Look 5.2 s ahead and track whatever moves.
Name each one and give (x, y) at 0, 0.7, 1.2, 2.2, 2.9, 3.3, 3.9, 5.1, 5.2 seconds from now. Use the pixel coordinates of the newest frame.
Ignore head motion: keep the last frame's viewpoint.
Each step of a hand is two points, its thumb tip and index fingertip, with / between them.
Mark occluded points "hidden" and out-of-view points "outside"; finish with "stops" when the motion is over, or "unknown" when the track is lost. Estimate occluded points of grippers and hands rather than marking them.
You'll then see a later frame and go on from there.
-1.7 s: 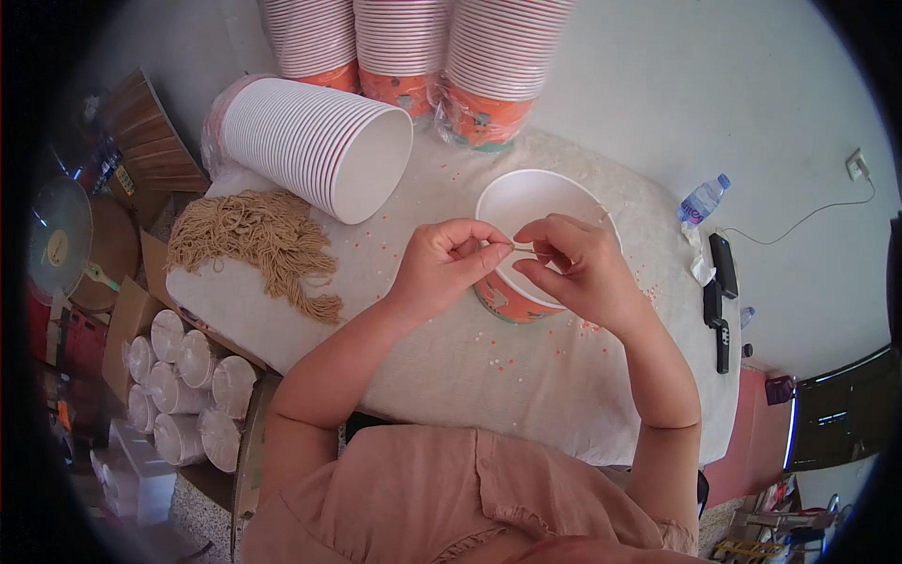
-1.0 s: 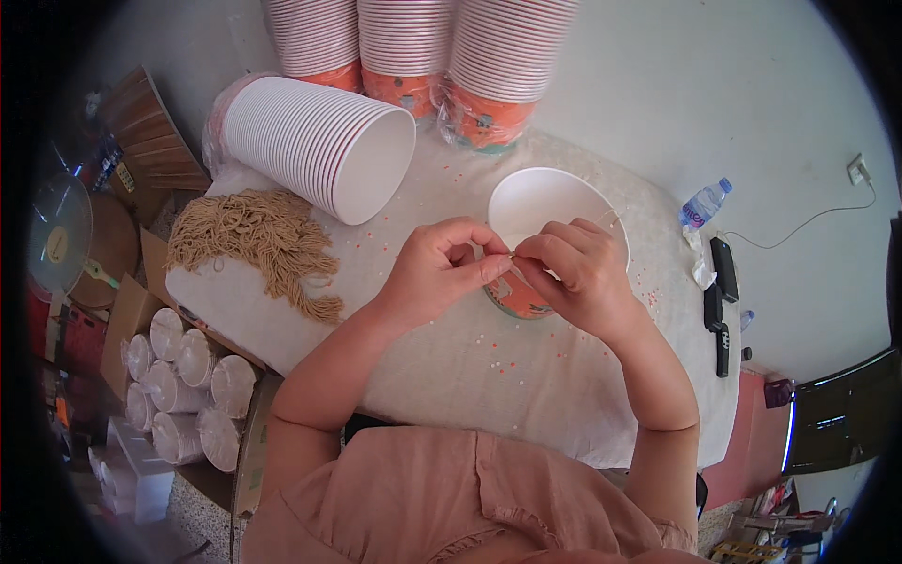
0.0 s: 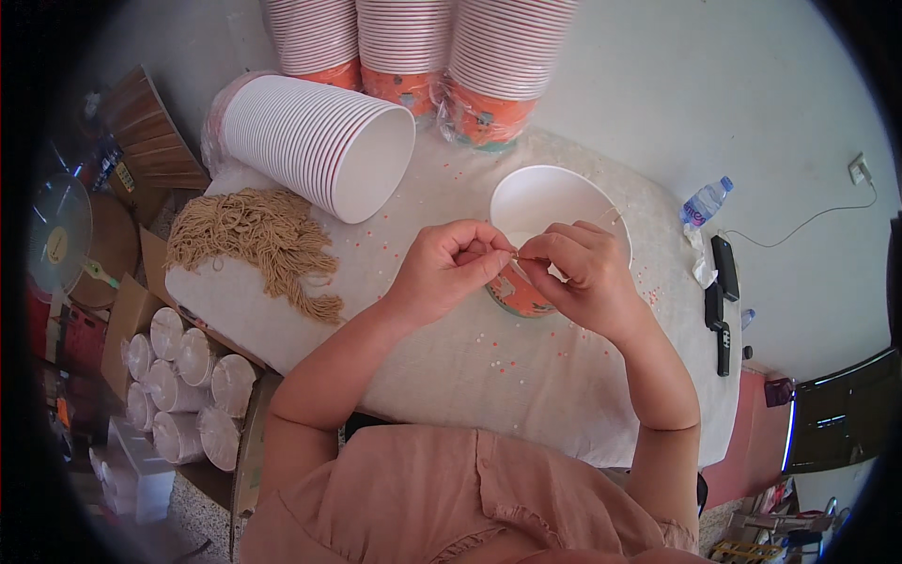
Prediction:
orange printed paper bucket: (555, 240) (555, 241) (553, 242) (555, 243) (548, 249) (572, 239) (573, 233) (542, 206) (541, 205)
piece of tan twine: (514, 255) (525, 257) (518, 259) (520, 256) (551, 235) (574, 287) (556, 285) (570, 249) (571, 247)
left hand: (503, 255)/(506, 252) (502, 257)/(501, 256) (506, 259)/(507, 257) (511, 264)/(514, 256) (496, 245)/(497, 245) (496, 237)/(504, 238) (497, 237)/(502, 244) (495, 251)/(498, 251) (496, 255)/(499, 254)
right hand: (531, 267)/(533, 260) (541, 265)/(542, 249) (533, 270)/(535, 261) (539, 262)/(542, 260) (584, 247)/(588, 249) (532, 320)/(527, 297) (507, 309)/(507, 302) (510, 291)/(513, 273) (509, 289)/(512, 274)

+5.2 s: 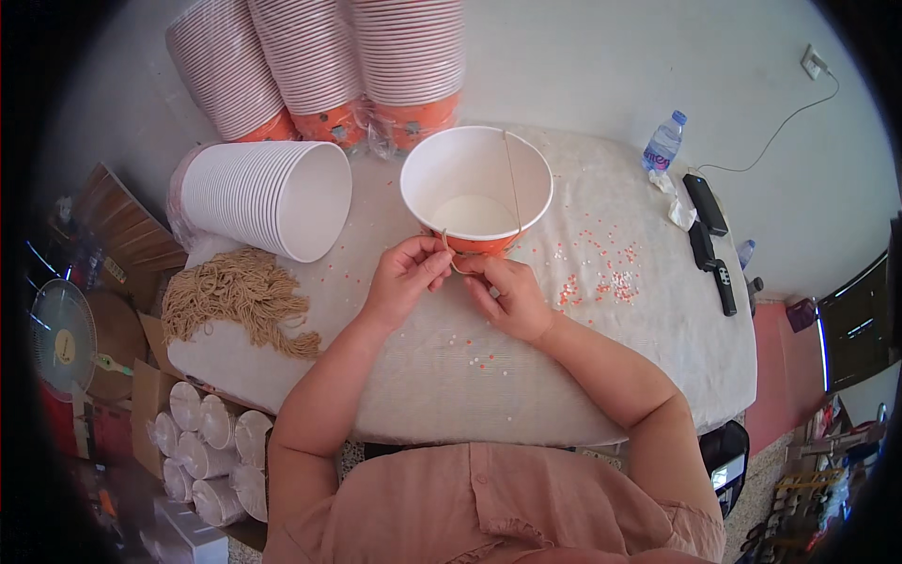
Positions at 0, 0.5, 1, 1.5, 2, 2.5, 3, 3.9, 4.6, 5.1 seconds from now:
orange printed paper bucket: (476, 193) (476, 194) (470, 198) (486, 199) (495, 202) (498, 204) (510, 220) (614, 159) (615, 176) (612, 176)
piece of tan twine: (519, 226) (521, 224) (511, 227) (501, 239) (498, 246) (509, 245) (559, 247) (662, 174) (657, 186) (657, 224)
left hand: (445, 254)/(450, 252) (449, 253)/(454, 253) (444, 243)/(449, 249) (447, 232)/(448, 239) (443, 223)/(443, 228) (433, 222)/(447, 203) (417, 222)/(421, 212) (436, 248)/(439, 235) (441, 256)/(445, 246) (441, 259)/(446, 250)
right hand: (468, 284)/(465, 269) (472, 281)/(469, 265) (473, 290)/(470, 286) (477, 312)/(471, 303) (476, 315)/(469, 307) (485, 299)/(483, 293) (590, 294)/(591, 248) (662, 129)/(660, 135) (661, 151)/(659, 161) (664, 178)/(660, 195)

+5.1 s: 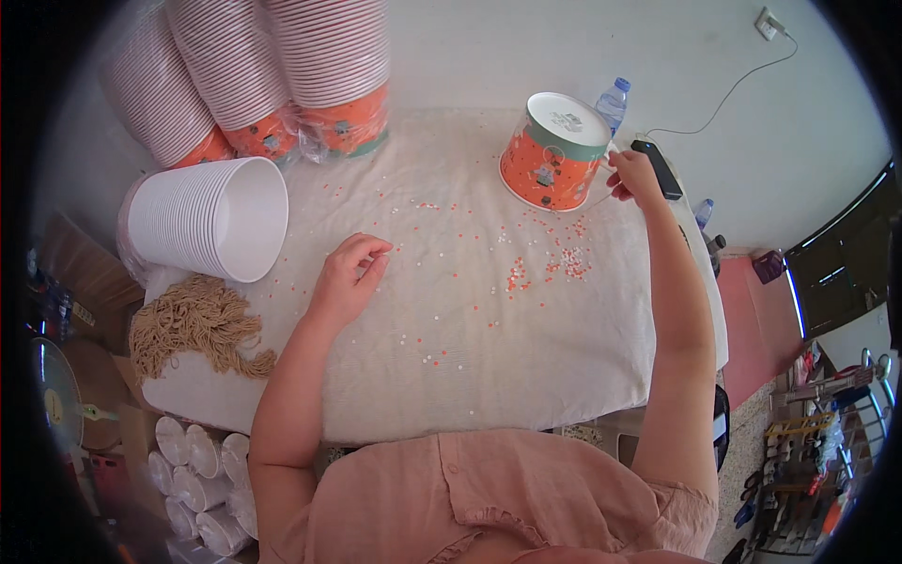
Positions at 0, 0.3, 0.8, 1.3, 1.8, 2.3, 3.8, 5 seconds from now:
orange printed paper bucket: hidden hidden hidden (259, 205) (265, 204) (339, 201) (415, 240) (405, 246)
left hand: (383, 259)/(387, 249) (383, 257)/(386, 247) (292, 230)/(284, 209) (225, 234)/(192, 214) (233, 231)/(198, 209) (240, 233)/(208, 213) (410, 324)/(383, 296) (364, 295)/(355, 286)
right hand: (611, 148)/(609, 165) (621, 148)/(623, 146) (406, 213)/(397, 181) (245, 277)/(237, 256) (263, 267)/(271, 265) (399, 231)/(389, 219) (436, 322)/(437, 308) (454, 304)/(453, 295)

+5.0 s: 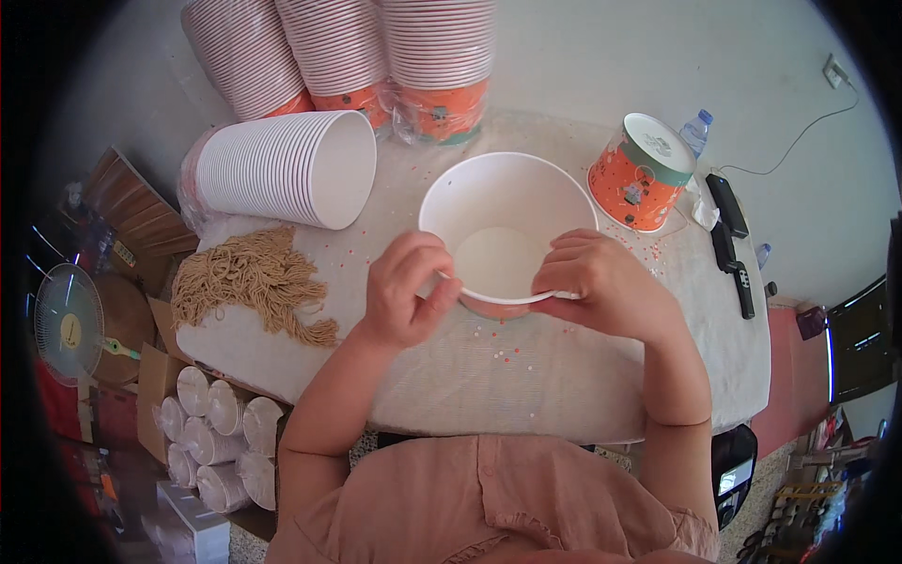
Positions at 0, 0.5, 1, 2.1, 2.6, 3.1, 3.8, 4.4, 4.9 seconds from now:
orange printed paper bucket: (507, 235) (500, 223) (506, 220) (513, 219) (522, 216) (531, 214) stops
left hand: (457, 276)/(448, 266) (461, 268)/(458, 252) (476, 273)/(479, 250) (486, 272)/(488, 250) (464, 255)/(471, 218) (414, 322)/(411, 317) (330, 306)/(327, 303) (476, 285)/(478, 276) (486, 301)/(485, 275)
right hand: (545, 301)/(546, 291) (547, 277)/(543, 269) (541, 278)/(533, 270) (502, 286)/(524, 272) (523, 274)/(528, 266) (533, 272)/(547, 267) (532, 266)/(541, 259) (541, 304)/(543, 293) (513, 311)/(501, 289)

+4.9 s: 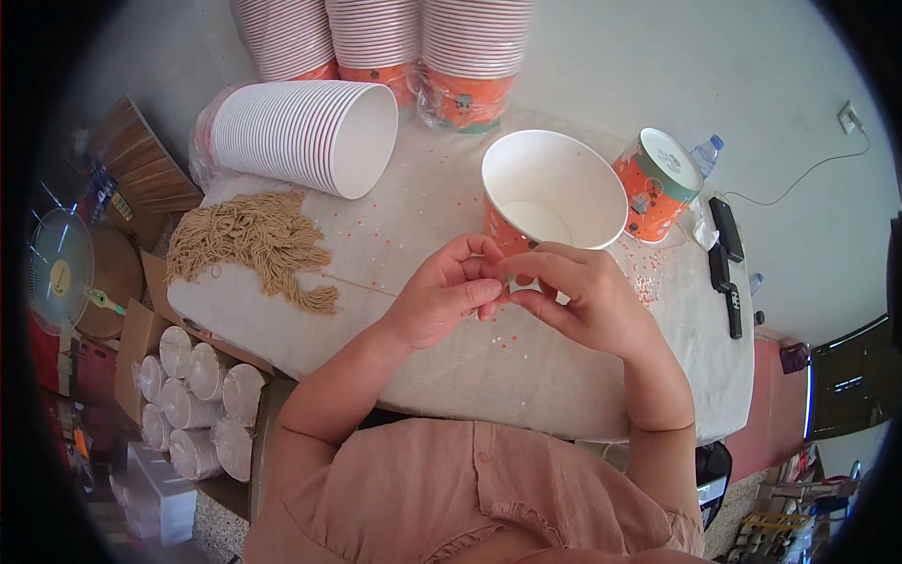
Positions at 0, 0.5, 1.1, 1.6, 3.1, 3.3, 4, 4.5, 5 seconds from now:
orange printed paper bucket: (551, 204) (551, 204) (551, 204) (550, 216) (549, 226) (552, 224) (553, 227) (555, 226) (550, 210)
piece of tan twine: (395, 296) (392, 299) (397, 297) (394, 297) (394, 296) (395, 295) (580, 243) (589, 249) (537, 200)
left hand: (494, 283)/(496, 258) (497, 293)/(496, 290) (492, 277)/(486, 277) (488, 267)/(479, 265) (495, 263)/(486, 260) (496, 262)/(486, 258) (483, 264)/(476, 255) (473, 266)/(483, 259) (442, 226)/(455, 205)
right hand: (521, 295)/(514, 271) (513, 281)/(533, 287) (556, 253)/(572, 253) (540, 268)/(550, 264) (527, 254)/(514, 246) (520, 251)/(513, 247) (713, 205)/(710, 195) (536, 255)/(531, 245) (556, 198)/(559, 196)

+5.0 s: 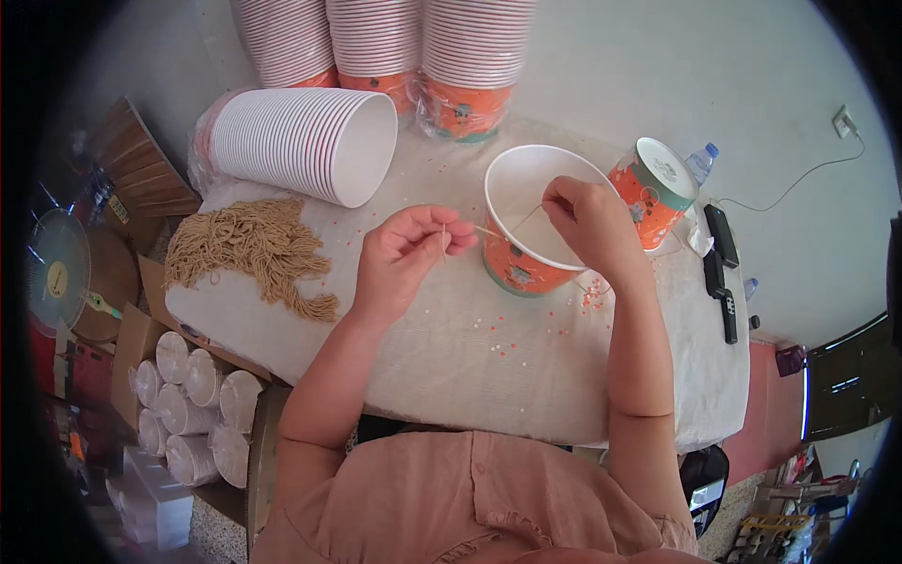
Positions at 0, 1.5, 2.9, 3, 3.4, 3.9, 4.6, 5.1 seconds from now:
piece of tan twine: (536, 210) (514, 214) (503, 258) (502, 254) (503, 259) (493, 238) (501, 254) (507, 246)
left hand: (442, 237)/(454, 216) (492, 213)/(501, 221) (500, 243)/(500, 236) (496, 242)/(496, 235) (493, 235)/(493, 228) (478, 223)/(482, 228) (483, 225)/(489, 223) (490, 224)/(488, 222)
right hand: (554, 208)/(556, 207) (526, 220)/(525, 207) (520, 233)/(521, 232) (519, 234)/(521, 236) (515, 238)/(523, 245) (495, 246)/(505, 233) (524, 225)/(528, 223) (534, 219)/(536, 216)

